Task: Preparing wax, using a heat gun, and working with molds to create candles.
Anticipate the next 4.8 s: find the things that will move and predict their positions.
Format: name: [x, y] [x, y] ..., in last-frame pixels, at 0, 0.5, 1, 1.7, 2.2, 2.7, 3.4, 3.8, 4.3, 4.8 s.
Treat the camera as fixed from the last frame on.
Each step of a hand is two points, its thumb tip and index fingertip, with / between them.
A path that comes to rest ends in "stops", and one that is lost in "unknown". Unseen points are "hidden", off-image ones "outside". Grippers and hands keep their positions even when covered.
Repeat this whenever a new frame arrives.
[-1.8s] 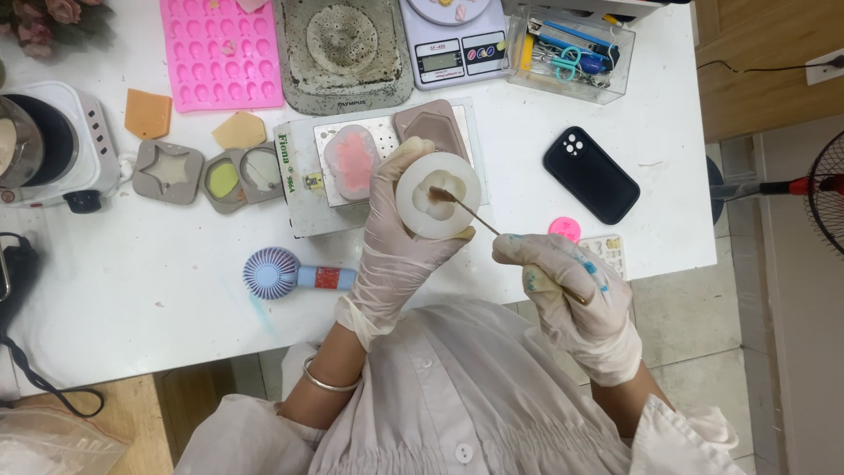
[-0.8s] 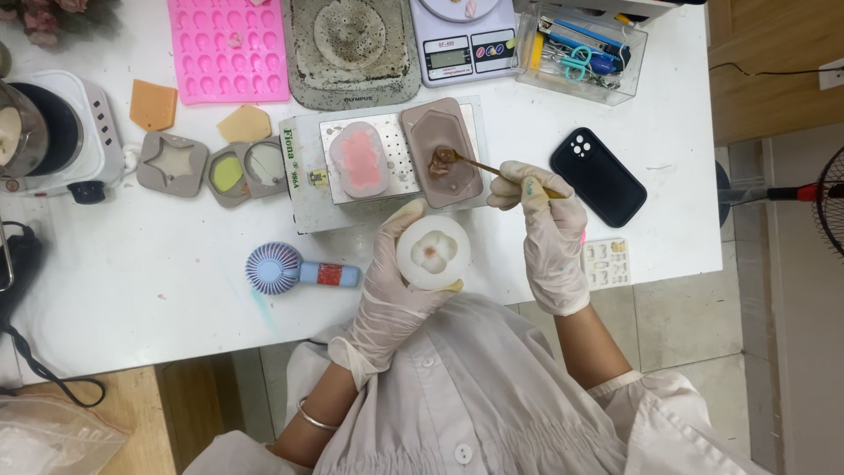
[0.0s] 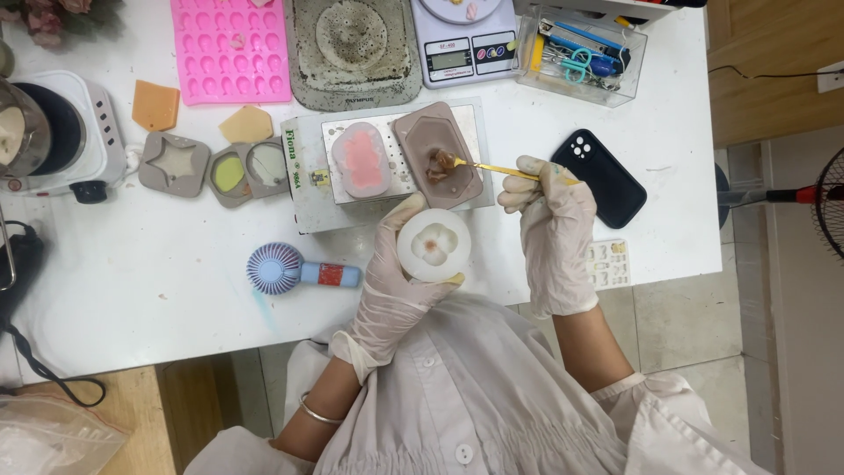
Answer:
round white silicone flower mold: [434, 245] [439, 189] [446, 185] [445, 183] [444, 183] [423, 203] [440, 250] [437, 249] [444, 209] [449, 211]
long gold spoon: [510, 172] [528, 195] [529, 213] [518, 236] [538, 223] [546, 167] [485, 188] [496, 183] [548, 242] [552, 238]
left hand: [463, 280]/[418, 202] [479, 229]/[420, 142] [485, 225]/[424, 134] [484, 226]/[422, 131] [484, 227]/[423, 133] [463, 239]/[403, 156] [471, 290]/[427, 208] [468, 285]/[425, 203] [481, 251]/[426, 152] [484, 252]/[432, 154]
right hand: [556, 169]/[524, 164] [589, 197]/[550, 190] [579, 240]/[548, 214] [546, 275]/[530, 247] [587, 267]/[560, 238] [593, 186]/[563, 166] [499, 223]/[492, 198] [504, 217]/[501, 193] [625, 248]/[587, 248] [623, 246]/[586, 246]

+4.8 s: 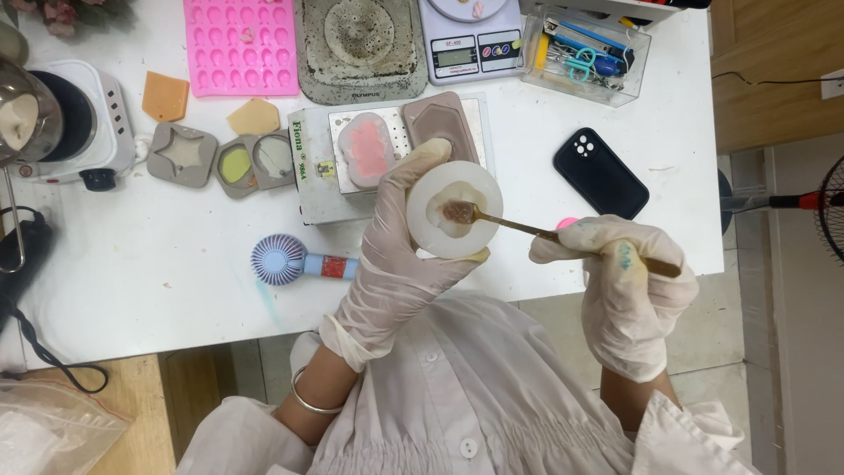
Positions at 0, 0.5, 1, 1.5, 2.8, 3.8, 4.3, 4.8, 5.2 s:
round white silicone flower mold: [454, 210] [453, 206] [446, 202] [438, 245] [450, 234] stops
long gold spoon: [557, 237] [557, 233] [600, 206] [511, 162] [483, 171] [480, 187] [482, 179] [484, 206] [492, 217]
left hand: [488, 251]/[438, 153] [486, 245]/[434, 149] [483, 245]/[424, 147] [468, 285]/[425, 203] [477, 272]/[437, 191] [480, 279]/[444, 197] stops
right hand: [627, 246]/[590, 246] [620, 242]/[588, 240] [691, 210]/[627, 218] [542, 167]/[519, 157] [496, 197]/[486, 177] [493, 215]/[481, 195] [495, 202]/[485, 181] [494, 242]/[486, 219] [499, 254]/[496, 233]

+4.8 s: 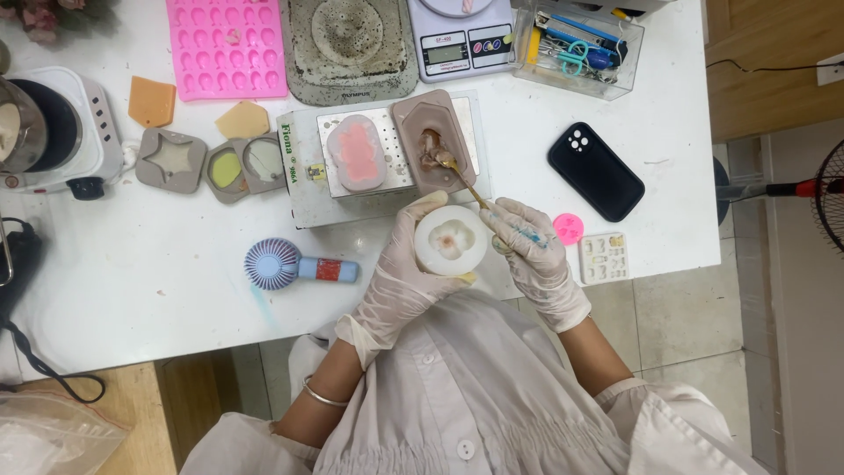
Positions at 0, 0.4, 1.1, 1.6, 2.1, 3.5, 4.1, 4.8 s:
round white silicone flower mold: [450, 240] [448, 238] [448, 244] [450, 244] [451, 245] [444, 195] stops
long gold spoon: [483, 203] [490, 215] [486, 158] [504, 138] [506, 111] [533, 191] [513, 225] [537, 197]
left hand: [477, 282]/[441, 200] [474, 280]/[440, 198] [472, 284]/[438, 202] [474, 284]/[441, 202] [474, 284]/[441, 203] [479, 235]/[430, 149] stops
right hand: [493, 240]/[485, 216] [498, 252]/[494, 231] [504, 170]/[500, 159] [537, 126]/[517, 127] [539, 85]/[517, 96] [588, 193]/[561, 189] [545, 271]/[534, 243] [599, 181]/[566, 183]

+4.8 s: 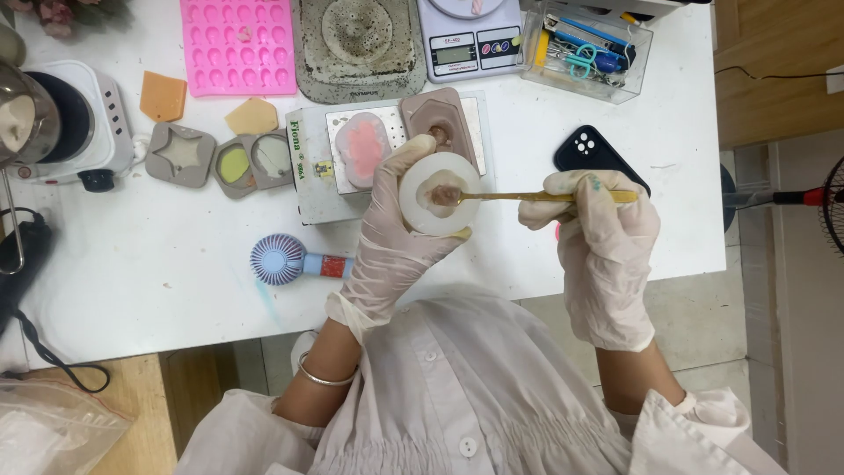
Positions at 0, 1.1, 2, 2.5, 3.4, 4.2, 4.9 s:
long gold spoon: [533, 197] [544, 188] [506, 221] [542, 202] [526, 201] [509, 228] [521, 216]
left hand: [471, 230]/[423, 147] [471, 233]/[423, 148] [467, 225]/[417, 145] [467, 216]/[404, 136] [462, 211]/[407, 140] [473, 213]/[402, 132] [468, 221]/[400, 138]
right hand: [594, 181]/[561, 183] [597, 179]/[569, 179] [530, 223]/[531, 220] [598, 193]/[571, 204] [574, 193]/[552, 198] [552, 226]/[534, 230] [564, 212]/[547, 221]

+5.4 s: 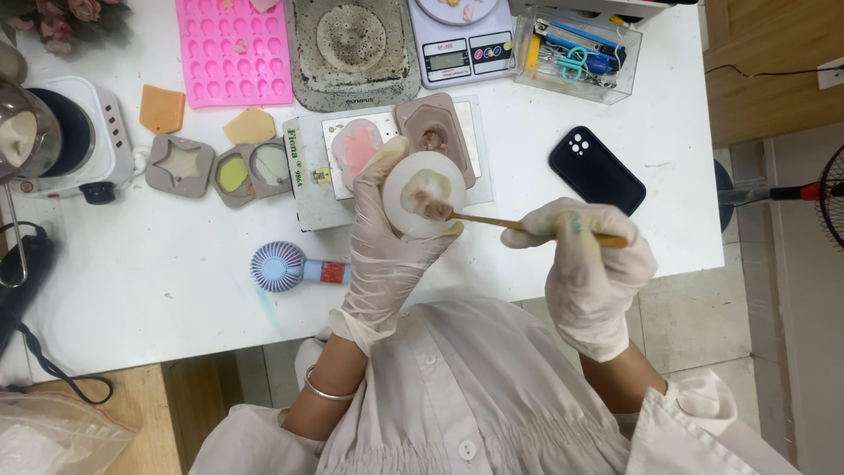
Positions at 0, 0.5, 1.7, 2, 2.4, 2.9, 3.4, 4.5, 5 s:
round white silicone flower mold: [423, 195] [328, 249] [192, 252] stops
long gold spoon: [522, 226] [488, 166] [454, 197] [442, 213] [444, 214] [457, 210] [458, 215] [467, 214] [469, 217]
left hand: [466, 229]/[397, 148] [376, 273]/[309, 217] [188, 304]/[129, 265] [223, 282]/[225, 264] [438, 241]/[434, 182] [460, 206]/[438, 162] [462, 200]/[440, 154] [461, 224]/[445, 170] [462, 206]/[439, 159]
right hand: [569, 216]/[552, 233] [517, 180]/[499, 169] [444, 224]/[456, 212] [438, 236]/[438, 231] [440, 244]/[443, 240] [459, 242]/[456, 234] [463, 249]/[461, 240] [487, 236]/[479, 238] [491, 243]/[476, 231]

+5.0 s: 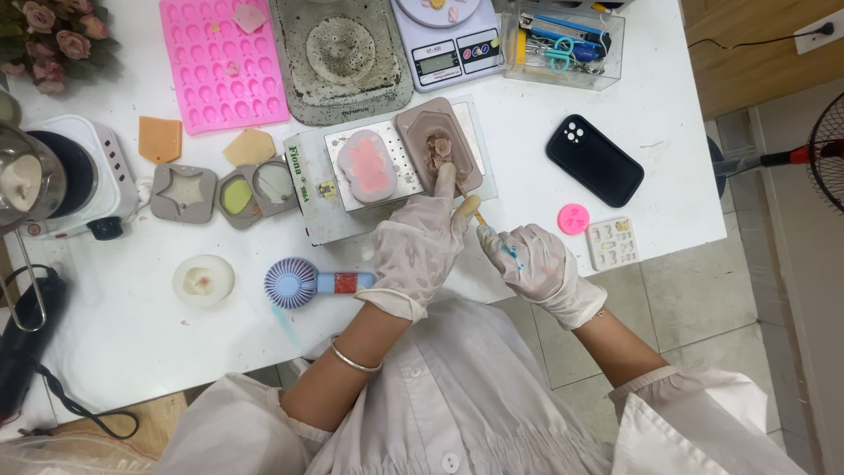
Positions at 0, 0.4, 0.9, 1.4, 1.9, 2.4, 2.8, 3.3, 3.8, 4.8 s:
long gold spoon: [477, 216] [482, 216] [503, 213] [468, 225] [455, 258] [128, 225] outside [109, 240] [108, 239] [97, 239]
steel melting pot with wire handle: [17, 175] [17, 175] [17, 175] [17, 175] [17, 175] [17, 175] [17, 175] outside outside outside
left hand: [469, 206]/[443, 163] [470, 205]/[440, 156] [431, 191]/[432, 164] [364, 188]/[429, 181] [296, 347]/[356, 338] [38, 369]/[70, 337] outside [10, 262]/[51, 263] outside [3, 267]/[32, 290]
right hand: [501, 240]/[485, 229] [511, 248]/[495, 233] [517, 253]/[525, 246] [488, 265]/[496, 254] [447, 291]/[452, 279] [150, 268]/[145, 245] outside [158, 242]/[145, 236] [148, 239]/[146, 235] [138, 246]/[143, 244]

